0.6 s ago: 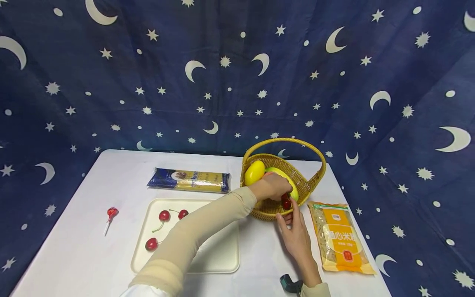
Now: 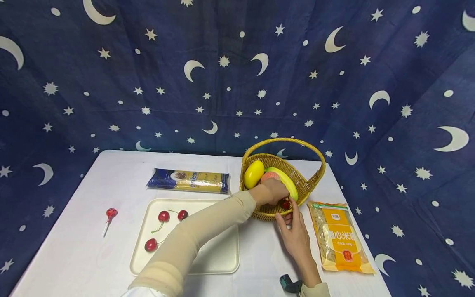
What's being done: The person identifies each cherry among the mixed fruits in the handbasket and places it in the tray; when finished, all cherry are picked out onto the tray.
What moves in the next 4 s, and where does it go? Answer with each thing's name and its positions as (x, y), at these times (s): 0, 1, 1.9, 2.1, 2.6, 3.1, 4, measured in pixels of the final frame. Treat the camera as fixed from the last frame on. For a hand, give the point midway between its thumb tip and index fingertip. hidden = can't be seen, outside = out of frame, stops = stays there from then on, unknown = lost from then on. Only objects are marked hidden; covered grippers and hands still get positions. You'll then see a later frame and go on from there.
red cherry: hidden (279, 194) (244, 196) (236, 200) (209, 205) (198, 217) (203, 247)
left hand: (280, 202) (282, 197) (250, 200) (242, 204) (215, 206) (202, 219) (206, 252)

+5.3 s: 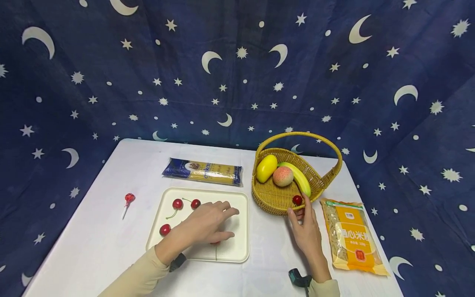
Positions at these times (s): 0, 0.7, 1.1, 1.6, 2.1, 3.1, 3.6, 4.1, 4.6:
red cherry: (297, 200) (297, 200) (297, 200) (297, 200) hidden hidden (290, 190) (279, 182) (246, 184)
left hand: (237, 225) (274, 204) (290, 196) (300, 199) (300, 202) (292, 199) (293, 192) (282, 187) (247, 187)

